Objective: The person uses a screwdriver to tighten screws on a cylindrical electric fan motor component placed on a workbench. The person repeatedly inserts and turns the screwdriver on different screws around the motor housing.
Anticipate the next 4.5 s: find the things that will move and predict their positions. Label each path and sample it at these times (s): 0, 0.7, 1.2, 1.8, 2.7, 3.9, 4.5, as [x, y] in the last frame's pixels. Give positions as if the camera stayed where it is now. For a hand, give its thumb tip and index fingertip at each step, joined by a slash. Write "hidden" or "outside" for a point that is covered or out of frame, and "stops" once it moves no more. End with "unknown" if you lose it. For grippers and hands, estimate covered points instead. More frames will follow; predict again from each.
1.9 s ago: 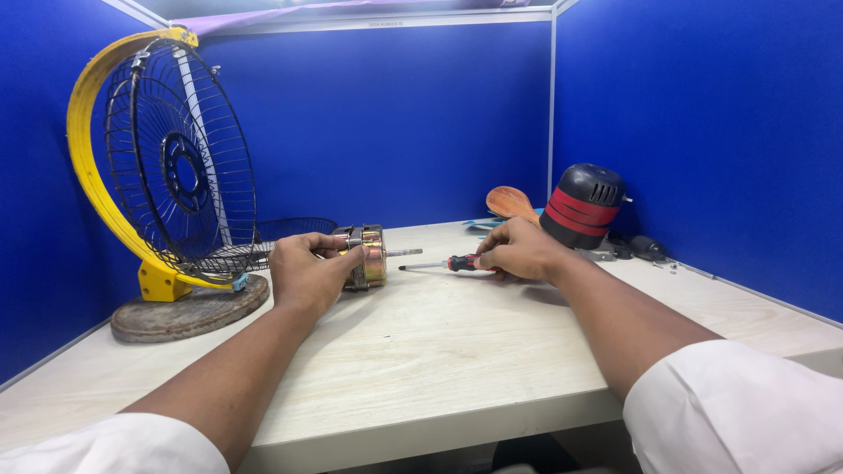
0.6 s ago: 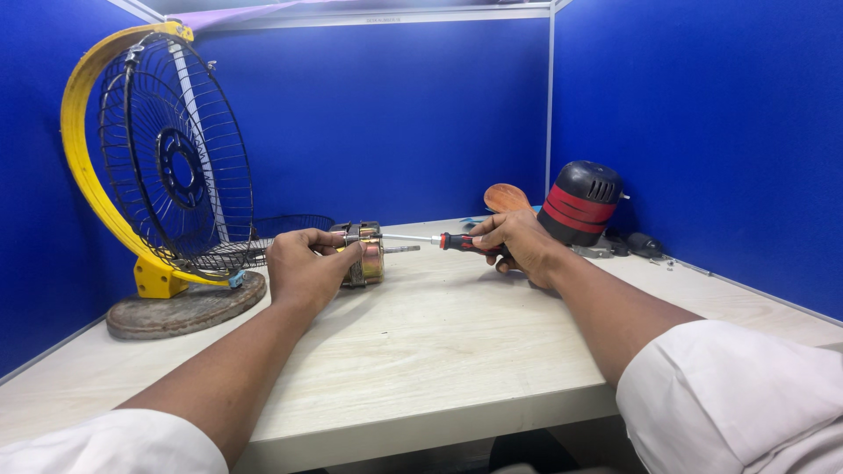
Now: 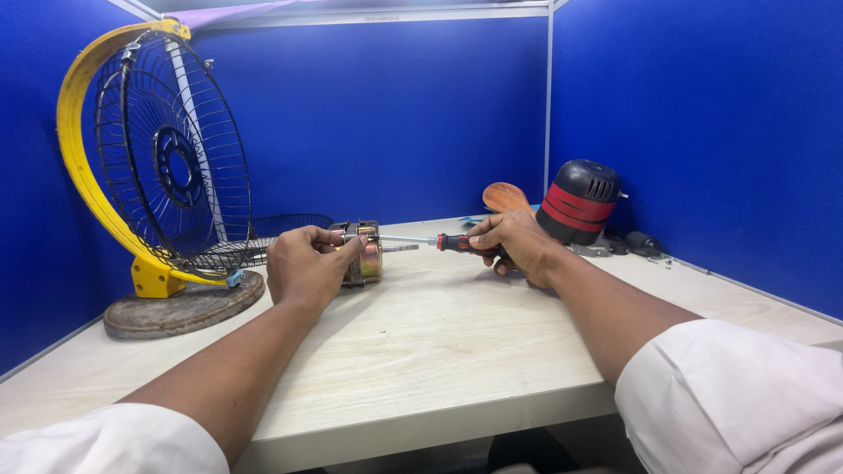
left hand: [362, 244]/[341, 248] [361, 246]/[341, 248] [357, 249]/[340, 253] [333, 239]/[334, 245] stops
right hand: [474, 240]/[470, 240] [473, 224]/[472, 231] [468, 245]/[469, 235] [466, 241]/[469, 233] [468, 236]/[460, 225] [472, 215]/[473, 232] [467, 214]/[469, 234]

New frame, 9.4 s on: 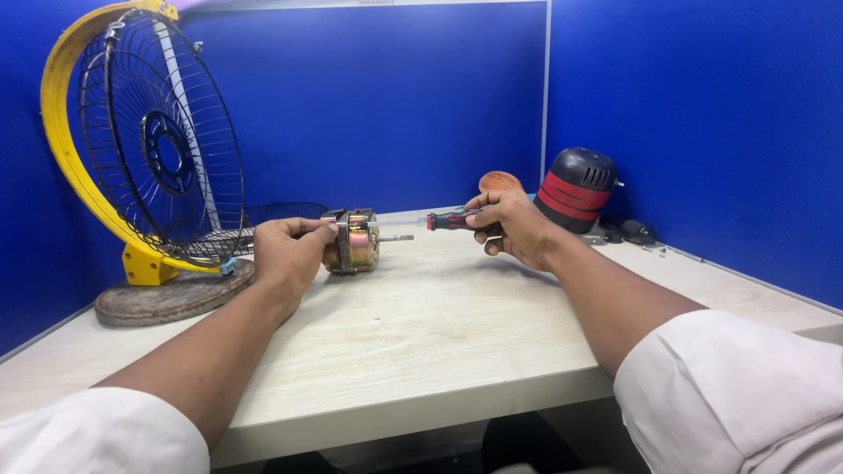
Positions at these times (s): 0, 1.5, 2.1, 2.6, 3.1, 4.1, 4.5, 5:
right hand: [468, 216]/[466, 212] [474, 217]/[469, 215] [467, 210]/[468, 216] [469, 202]/[470, 222] [470, 202]/[474, 222] [474, 199]/[478, 217] [473, 204]/[475, 215] [476, 209]/[475, 213]

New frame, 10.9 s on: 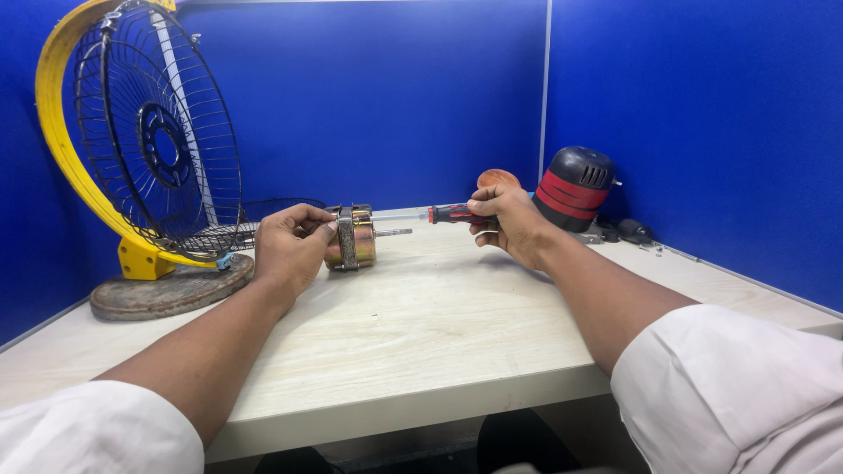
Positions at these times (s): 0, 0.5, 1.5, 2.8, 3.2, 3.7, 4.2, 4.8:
right hand: [471, 198]/[470, 200] [468, 193]/[469, 202] [471, 189]/[473, 214] [475, 191]/[472, 215] [470, 195]/[468, 218] [471, 195]/[466, 210] [473, 193]/[469, 202] [468, 191]/[472, 215]

